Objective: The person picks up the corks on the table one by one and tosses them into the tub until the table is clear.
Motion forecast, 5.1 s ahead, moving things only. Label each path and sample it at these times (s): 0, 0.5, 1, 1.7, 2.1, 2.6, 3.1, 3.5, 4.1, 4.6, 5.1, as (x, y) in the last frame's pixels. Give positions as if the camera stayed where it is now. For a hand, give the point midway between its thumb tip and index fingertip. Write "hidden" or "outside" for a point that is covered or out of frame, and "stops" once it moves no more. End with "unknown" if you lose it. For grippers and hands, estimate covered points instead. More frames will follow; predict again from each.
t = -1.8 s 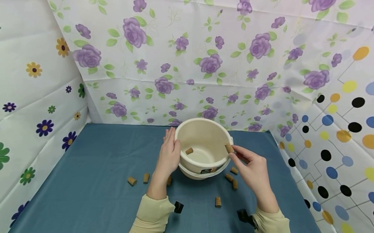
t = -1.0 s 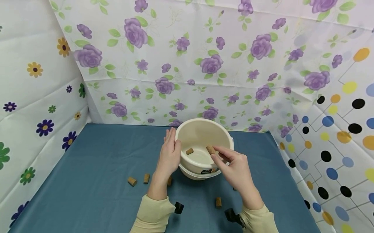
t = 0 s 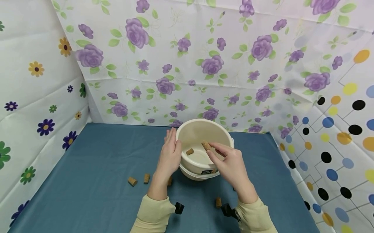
brown cork: (206, 146) (201, 157) hidden hidden hidden hidden hidden hidden hidden hidden hidden
right hand: (204, 147) (203, 146) (205, 147) (210, 150) (220, 153) (235, 156) (240, 160) (241, 163) (240, 167) (237, 172) (235, 179)

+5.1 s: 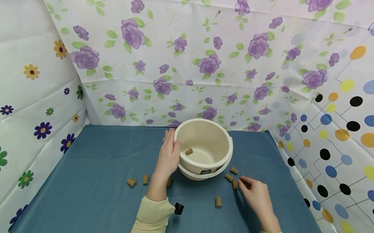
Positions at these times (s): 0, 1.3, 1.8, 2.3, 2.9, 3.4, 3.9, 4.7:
brown cork: (235, 185) (235, 185) (235, 184) (235, 184) (235, 184) (238, 184) (241, 183) (244, 177)
right hand: (235, 178) (233, 182) (231, 184) (231, 187) (231, 187) (235, 186) (238, 184) (241, 179)

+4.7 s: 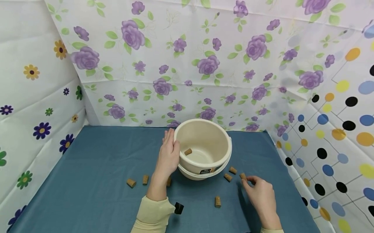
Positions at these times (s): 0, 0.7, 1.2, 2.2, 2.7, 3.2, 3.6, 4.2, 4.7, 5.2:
brown cork: (243, 177) (244, 170) (244, 166) (240, 156) (237, 152) (230, 147) (220, 149) (210, 150) (208, 151) (207, 150)
right hand: (240, 179) (241, 172) (241, 168) (238, 158) (234, 154) (227, 150) (218, 149) (208, 151) (205, 152) (205, 152)

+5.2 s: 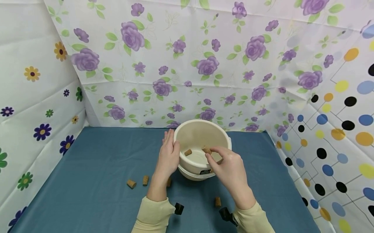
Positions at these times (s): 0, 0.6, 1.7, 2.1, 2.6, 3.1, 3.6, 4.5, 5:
brown cork: (207, 151) (207, 151) (195, 161) stops
right hand: (204, 152) (204, 153) (206, 153) (216, 155) (227, 159) (231, 166) (228, 174) (219, 192) (215, 197)

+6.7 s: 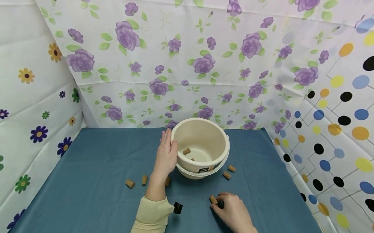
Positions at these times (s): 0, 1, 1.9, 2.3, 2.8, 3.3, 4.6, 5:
brown cork: (213, 201) (214, 198) (222, 192) (230, 186) (233, 179) (236, 173) (231, 158) (227, 155)
right hand: (210, 203) (211, 199) (219, 192) (226, 186) (230, 179) (233, 173) (228, 158) (224, 155)

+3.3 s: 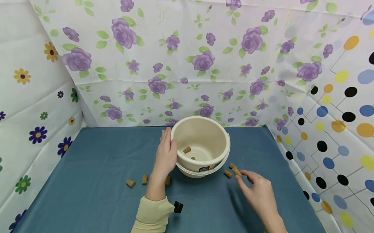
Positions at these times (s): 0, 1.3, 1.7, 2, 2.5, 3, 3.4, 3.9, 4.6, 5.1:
brown cork: (237, 172) (232, 157) (227, 154) (224, 153) (221, 151) (215, 149) (210, 148) (205, 148) (204, 149) hidden
right hand: (234, 172) (229, 157) (224, 154) (222, 153) (218, 151) (212, 150) (208, 149) (202, 149) stops

